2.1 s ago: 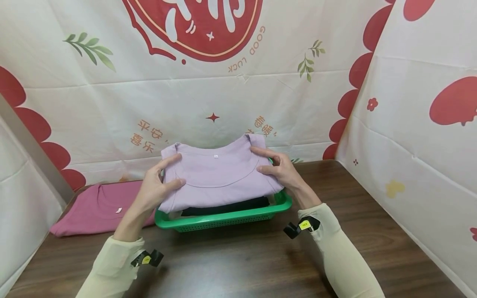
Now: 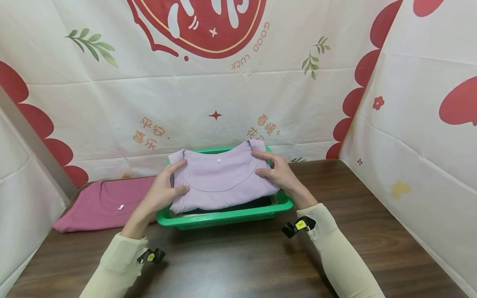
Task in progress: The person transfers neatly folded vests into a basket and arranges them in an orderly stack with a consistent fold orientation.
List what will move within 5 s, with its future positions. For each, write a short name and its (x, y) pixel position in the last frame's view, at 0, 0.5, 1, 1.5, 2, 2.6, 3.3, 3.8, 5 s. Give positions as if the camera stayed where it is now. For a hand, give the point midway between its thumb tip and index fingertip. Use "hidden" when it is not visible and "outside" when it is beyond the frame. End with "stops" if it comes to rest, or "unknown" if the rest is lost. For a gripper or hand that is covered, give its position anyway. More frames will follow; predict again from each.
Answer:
right hand: (261, 162) (260, 163) (260, 164) (260, 164) (260, 166) (259, 167) (259, 167) (259, 169) (257, 175)

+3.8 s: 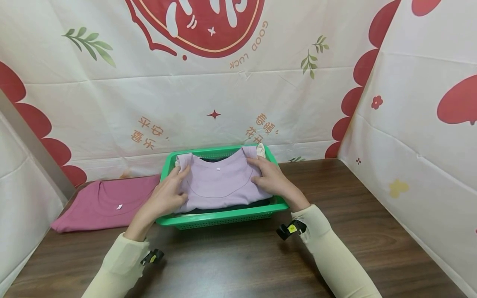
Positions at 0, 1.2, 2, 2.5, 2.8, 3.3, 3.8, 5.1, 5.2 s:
left hand: (195, 179) (196, 178) (198, 183) (200, 183) (202, 185) (203, 188) (203, 188) (164, 178) (158, 180)
right hand: (257, 168) (256, 175) (258, 175) (256, 176) (255, 175) (252, 177) (254, 172) (229, 169) (222, 172)

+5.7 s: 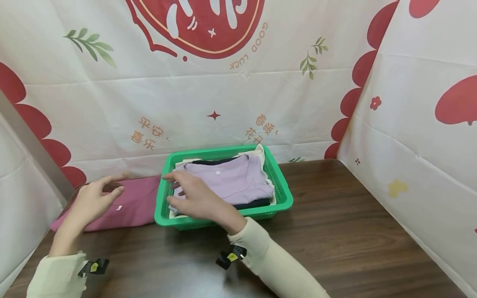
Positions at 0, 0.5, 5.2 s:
folded dark pink vest: (116, 208) (116, 208) (92, 227)
left hand: (131, 183) (105, 188) unknown
right hand: (173, 189) (128, 215) (137, 228)

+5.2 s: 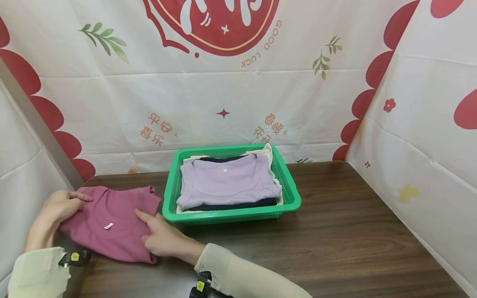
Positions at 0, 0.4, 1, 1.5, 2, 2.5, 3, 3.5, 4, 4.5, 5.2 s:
folded dark pink vest: (112, 223) (108, 224) (119, 205) (138, 190) (159, 181) (178, 178) (199, 173) (216, 169) (228, 167) stops
right hand: (145, 223) (137, 223) (148, 198) (175, 179) (197, 170) (216, 167) (237, 163) (254, 157) (267, 155) stops

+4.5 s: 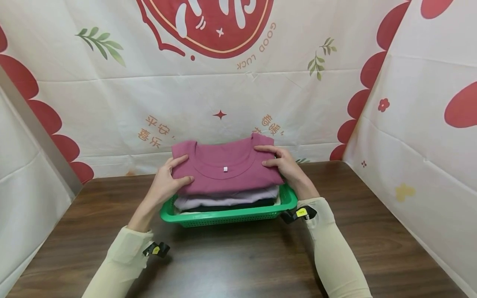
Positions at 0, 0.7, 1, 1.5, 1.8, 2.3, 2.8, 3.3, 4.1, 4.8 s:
right hand: (265, 155) (264, 157) (265, 158) (264, 160) (264, 160) (264, 159) (264, 161) stops

